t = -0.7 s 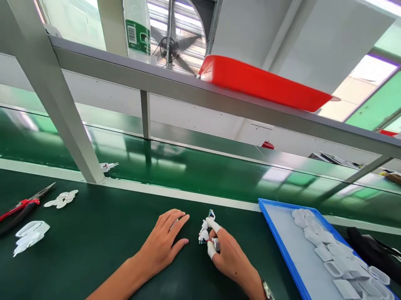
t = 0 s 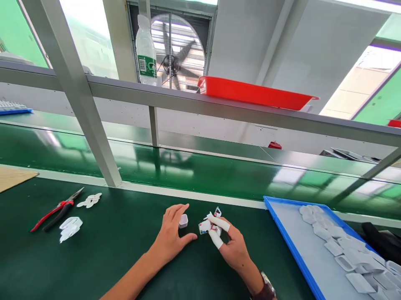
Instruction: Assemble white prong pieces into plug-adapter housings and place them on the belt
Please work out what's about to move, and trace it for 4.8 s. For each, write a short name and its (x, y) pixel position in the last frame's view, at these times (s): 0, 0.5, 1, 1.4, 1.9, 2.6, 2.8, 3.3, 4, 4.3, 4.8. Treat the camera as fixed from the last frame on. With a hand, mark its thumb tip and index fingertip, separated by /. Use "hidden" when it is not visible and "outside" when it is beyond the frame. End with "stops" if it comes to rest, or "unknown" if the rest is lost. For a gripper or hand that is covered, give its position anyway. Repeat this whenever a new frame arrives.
white plug-adapter housing: (183, 221) (197, 220) (199, 216) (203, 218) (200, 218) (198, 221) (199, 222) (202, 224) (202, 222) (203, 225) (205, 222)
left hand: (190, 234)/(189, 209) (192, 231)/(196, 217) (190, 224)/(196, 215) (191, 225)/(199, 218) (190, 217)/(194, 221) (193, 221)/(197, 227) (194, 222)/(197, 228) (198, 224)/(200, 231) (200, 231)/(201, 224) stops
right hand: (212, 232)/(208, 220) (215, 228)/(213, 218) (218, 237)/(216, 225) (211, 243)/(208, 231) (213, 242)/(210, 230) (210, 244)/(202, 233) (209, 244)/(202, 233) (206, 245)/(198, 231) (206, 240)/(199, 231) (207, 241)/(202, 228) (206, 241)/(204, 227)

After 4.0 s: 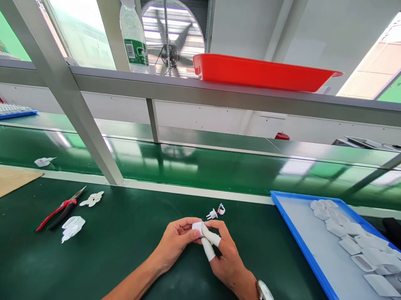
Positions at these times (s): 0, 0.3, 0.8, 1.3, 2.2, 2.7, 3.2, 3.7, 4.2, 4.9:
white prong piece with wired circuit board: (204, 232) (207, 236) (213, 238) (208, 230) (211, 242) (197, 176) (191, 177) stops
white plug-adapter housing: (197, 229) (200, 235) (202, 231) (193, 228) (209, 243) (194, 177) (88, 167) stops
left hand: (201, 231)/(203, 223) (201, 232)/(204, 224) (201, 232)/(205, 225) (207, 240)/(204, 219) (196, 233)/(201, 221) (187, 178)/(185, 173) (196, 217)/(196, 211) (193, 226)/(193, 219) (208, 243)/(210, 237) (189, 223)/(192, 211)
right hand: (208, 239)/(200, 231) (209, 240)/(203, 228) (208, 240)/(205, 227) (208, 233)/(205, 222) (209, 241)/(201, 226) (196, 244)/(190, 242) (194, 251)/(197, 258) (307, 248)/(300, 244) (349, 263)/(341, 258) (218, 221)/(208, 206)

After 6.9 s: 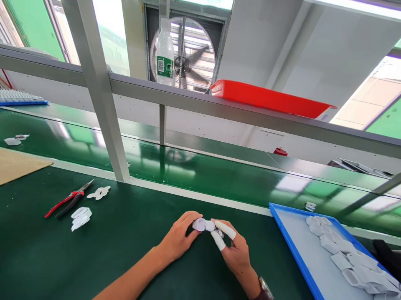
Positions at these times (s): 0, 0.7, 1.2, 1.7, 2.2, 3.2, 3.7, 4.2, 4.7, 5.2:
white prong piece with wired circuit board: (212, 227) (212, 228) (210, 231) (208, 233) (208, 232) (214, 236) stops
white plug-adapter housing: (199, 225) (199, 221) (201, 228) (200, 229) (201, 229) (204, 230) (203, 232) (204, 231) (204, 232) (207, 228)
left hand: (198, 228)/(203, 218) (200, 229)/(204, 215) (200, 225)/(206, 223) (200, 227)/(207, 222) (202, 230)/(207, 224) (207, 228)/(211, 226) (206, 230)/(210, 230) (207, 226)/(211, 228) (207, 226)/(208, 233) (207, 236)/(208, 223)
right hand: (216, 233)/(214, 223) (219, 237)/(219, 226) (217, 240)/(217, 229) (216, 244)/(214, 231) (215, 242)/(213, 230) (214, 242)/(204, 231) (213, 243)/(204, 232) (213, 245)/(204, 234) (211, 243)/(206, 230) (213, 227)/(207, 223)

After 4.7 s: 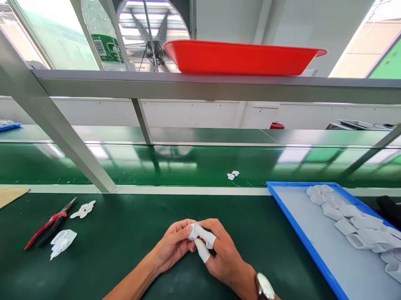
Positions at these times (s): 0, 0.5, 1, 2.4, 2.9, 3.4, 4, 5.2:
white prong piece with wired circuit board: (202, 237) (206, 234) (203, 235) (142, 169) stops
white plug-adapter housing: (193, 232) (181, 232) (182, 239) (47, 180) stops
white prong piece with wired circuit board: (233, 175) (233, 175) (233, 175) (211, 193) (208, 206) (206, 214) hidden (201, 223)
white plug-adapter housing: hidden hidden hidden hidden hidden hidden (185, 220) (170, 217)
left hand: (194, 225)/(199, 231) (198, 234)/(199, 220) (192, 237)/(201, 221) (192, 192)/(186, 188) unknown
right hand: (201, 241)/(193, 230) (202, 224)/(197, 220) (202, 235)/(195, 224) (187, 242)/(191, 242) (240, 230)/(240, 223) outside/(371, 253) (204, 234)/(193, 221) (200, 231)/(201, 227)

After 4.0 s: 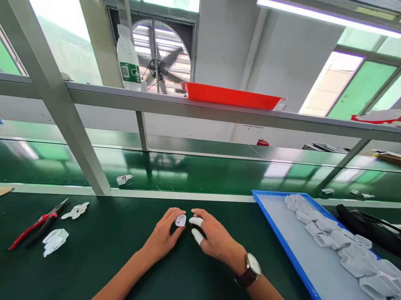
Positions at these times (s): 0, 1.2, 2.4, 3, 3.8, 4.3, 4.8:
white prong piece with wired circuit board: hidden (194, 225) (197, 228) (196, 230) (189, 234) (189, 232) (192, 232)
white plug-adapter housing: (180, 221) (169, 216) (177, 219) (177, 222) (183, 226) (184, 227) (186, 226)
left hand: (182, 226)/(187, 215) (187, 230)/(185, 218) (178, 225)/(180, 212) (177, 217)/(182, 219) (181, 219)/(188, 224) (183, 221)/(188, 225) (187, 224)/(191, 223)
right hand: (198, 233)/(189, 221) (195, 229)/(196, 226) (201, 230)/(194, 221) (202, 235)/(198, 222) (198, 239)/(190, 229) (197, 239)/(189, 229) (196, 238)/(190, 225)

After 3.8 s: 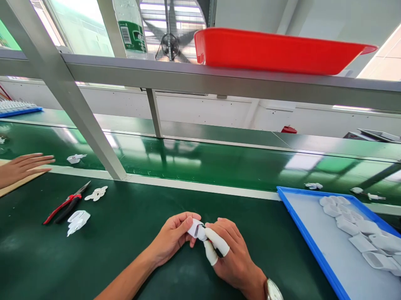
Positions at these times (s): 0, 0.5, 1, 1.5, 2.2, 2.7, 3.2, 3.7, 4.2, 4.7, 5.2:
white prong piece with wired circuit board: (202, 233) (201, 231) (205, 231) (208, 236) (203, 231) (201, 232) (218, 222) (202, 218) (181, 167) (173, 165) (173, 165)
white plug-adapter housing: (195, 227) (195, 229) (198, 226) (199, 228) (197, 226) (196, 226) (209, 216) (192, 216) (177, 170) (169, 170) (169, 170)
left hand: (193, 217)/(201, 222) (196, 220)/(202, 223) (200, 225)/(204, 221) (200, 228)/(206, 223) (200, 226)/(205, 223) (200, 226)/(205, 222) (206, 236)/(204, 213) (198, 229)/(201, 218) (191, 173)/(189, 170) (214, 194)/(216, 189) (199, 211)/(197, 216)
right hand: (212, 241)/(204, 230) (211, 240)/(202, 230) (209, 239)/(203, 226) (209, 239)/(206, 227) (208, 239)/(202, 229) (207, 238)/(203, 227) (211, 224)/(206, 218) (209, 233)/(205, 222) (195, 235)/(197, 240) (191, 242)/(201, 243) (242, 194)/(240, 185)

